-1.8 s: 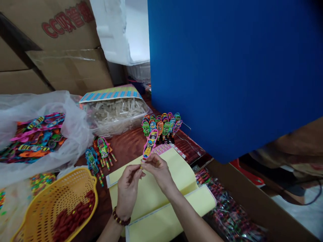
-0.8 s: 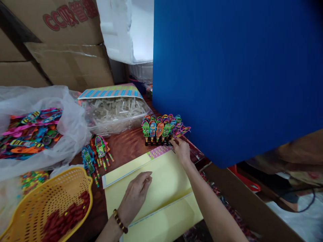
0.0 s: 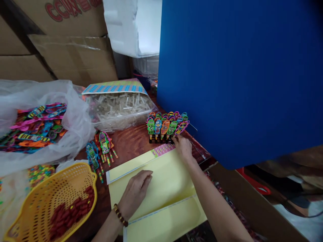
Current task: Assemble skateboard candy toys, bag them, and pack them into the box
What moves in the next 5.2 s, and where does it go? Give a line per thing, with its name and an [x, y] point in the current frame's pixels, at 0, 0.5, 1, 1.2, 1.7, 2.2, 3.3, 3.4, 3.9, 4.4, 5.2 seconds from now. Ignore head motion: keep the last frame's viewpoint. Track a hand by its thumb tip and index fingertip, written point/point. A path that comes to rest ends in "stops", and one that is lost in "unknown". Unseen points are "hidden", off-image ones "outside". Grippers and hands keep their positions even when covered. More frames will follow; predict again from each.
green skateboard candy toy: [104, 144] [104, 144] [104, 144] [104, 144] [103, 141] [118, 135] [133, 147] [132, 147] [130, 146] [135, 143] [152, 172]
small pink label sticker: hidden hidden hidden hidden hidden hidden hidden hidden [159, 150] [141, 163] [149, 176]
left hand: [150, 177]/[154, 174] [150, 176]/[154, 174] [148, 177]/[154, 174] [114, 162]/[116, 163] [106, 155]/[105, 156] [116, 150]/[115, 152] [139, 156]/[138, 159] [139, 156]/[138, 159] [139, 160]/[136, 160] [142, 166]/[141, 161] [141, 170]/[141, 179]
right hand: [173, 138]/[174, 139] [172, 138]/[174, 139] [173, 139]/[174, 140] [174, 139]/[174, 139] [166, 149]/[163, 149] [153, 154]/[152, 151] [153, 153]/[150, 153] [155, 154]/[150, 153] [162, 147]/[162, 149] [142, 162]/[148, 162] [149, 167]/[151, 169]

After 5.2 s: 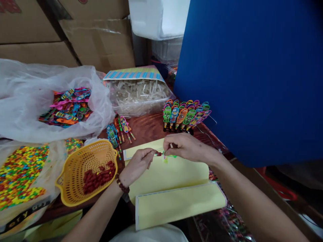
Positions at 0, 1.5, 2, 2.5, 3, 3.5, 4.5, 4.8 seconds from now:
green skateboard candy toy: [169, 155] [173, 159] [172, 154] [154, 133] [154, 133] [160, 130] [180, 135] [214, 123]
small pink label sticker: [166, 159] [159, 163] [156, 159] [147, 148] [148, 149] [153, 150] hidden hidden
left hand: [158, 152]/[157, 161] [154, 160]/[153, 158] [151, 160]/[158, 155] [147, 151]/[146, 147] [148, 151]/[147, 148] [152, 152]/[153, 144] [164, 157]/[160, 142] [165, 160]/[162, 148]
right hand: [166, 151]/[168, 153] [160, 161]/[159, 160] [158, 142]/[157, 142] [148, 151]/[152, 153] [152, 149]/[154, 153] [155, 148]/[158, 148] [168, 151]/[171, 154] [203, 129]/[201, 131]

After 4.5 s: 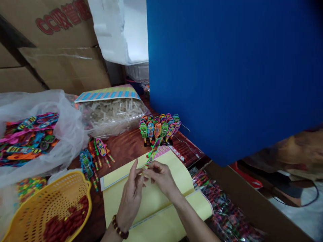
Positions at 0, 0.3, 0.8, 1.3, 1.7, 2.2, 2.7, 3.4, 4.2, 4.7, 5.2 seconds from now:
green skateboard candy toy: [153, 151] [185, 132] [179, 132] [178, 130] stops
pink skateboard candy toy: [101, 148] [101, 148] [101, 148] [101, 148] [101, 148] [101, 148] [93, 150] [109, 167] [133, 145] [132, 143] [141, 166]
small pink label sticker: hidden hidden hidden hidden hidden hidden hidden hidden hidden [155, 151] [134, 173]
left hand: [143, 177]/[137, 161] [145, 180]/[142, 167] [145, 183]/[143, 171] [145, 182]/[145, 175] [141, 190]/[146, 180] [64, 205]/[68, 206] [76, 183]/[85, 183] [121, 185]/[124, 178] [141, 160]/[141, 162] [137, 159]/[135, 160] [126, 172]/[129, 179]
right hand: [146, 170]/[149, 171] [177, 139]/[177, 141] [174, 139]/[174, 140] [173, 139]/[173, 140] [175, 141]/[175, 140] [115, 165]/[115, 167] [96, 175]/[100, 178] [151, 153]/[150, 153] [151, 156]/[147, 155] [156, 147]/[158, 148] [133, 163]/[132, 167]

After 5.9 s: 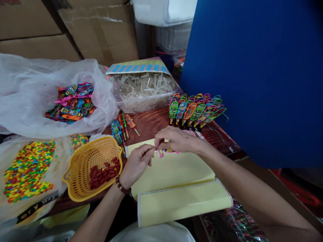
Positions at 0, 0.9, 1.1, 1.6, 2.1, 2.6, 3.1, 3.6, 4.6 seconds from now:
pink skateboard candy toy: [169, 151] [164, 139] [159, 127] [160, 125] [161, 124] [159, 123] [160, 124] [174, 133] [174, 112]
small pink label sticker: [160, 153] [155, 150] [149, 144] [150, 145] [154, 148] [155, 145] [157, 145] hidden hidden
left hand: [155, 149]/[157, 156] [149, 151]/[156, 143] [146, 145]/[148, 139] [149, 148]/[151, 141] [152, 150]/[155, 139] [154, 152]/[156, 147] [154, 153]/[155, 150] [158, 150]/[154, 139] [157, 155]/[154, 145]
right hand: [160, 145]/[158, 149] [161, 126]/[157, 124] [155, 145]/[158, 142] [152, 144]/[154, 145] [153, 147]/[154, 146] [159, 146]/[155, 144] [157, 148]/[156, 148] [158, 149]/[161, 151] [174, 123]/[173, 124]

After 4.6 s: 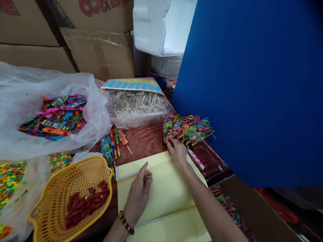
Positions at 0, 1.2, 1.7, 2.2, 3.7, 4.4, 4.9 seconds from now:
orange skateboard candy toy: [123, 138] [123, 138] [131, 138] [144, 146] [149, 140] [166, 179] [169, 181]
small pink label sticker: hidden hidden hidden hidden [167, 163] [158, 184] [156, 185]
left hand: [151, 178]/[148, 165] [148, 176]/[148, 165] [140, 167]/[142, 166] [151, 166]/[151, 166] [152, 166]/[151, 162] [151, 178]/[152, 185] [151, 179]/[153, 187]
right hand: [167, 141]/[166, 142] [148, 148]/[149, 150] [146, 155]/[148, 155] [170, 156]/[168, 154] [172, 159]/[174, 162] [155, 174]/[156, 177] [154, 177]/[155, 179]

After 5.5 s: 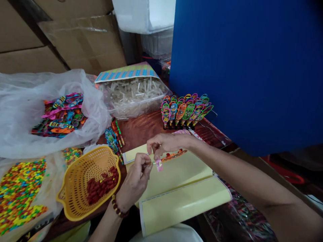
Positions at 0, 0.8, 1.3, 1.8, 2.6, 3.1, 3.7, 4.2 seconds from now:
orange skateboard candy toy: [172, 155] [150, 133] [153, 131] [155, 132] [185, 116] [180, 115] [180, 115] [176, 116]
small pink label sticker: [159, 165] [143, 150] [148, 150] [151, 152] hidden hidden hidden hidden
left hand: [151, 165]/[150, 163] [141, 155]/[140, 148] [147, 157]/[147, 147] [151, 159]/[153, 147] [155, 159]/[152, 147] [153, 159]/[151, 150] [152, 159]/[152, 151] [151, 160]/[153, 154]
right hand: [155, 160]/[150, 157] [146, 149]/[149, 155] [149, 150]/[151, 151] [151, 151]/[150, 151] [175, 125]/[174, 126] [173, 125]/[172, 126] [173, 126]/[173, 127] [172, 127]/[173, 128]

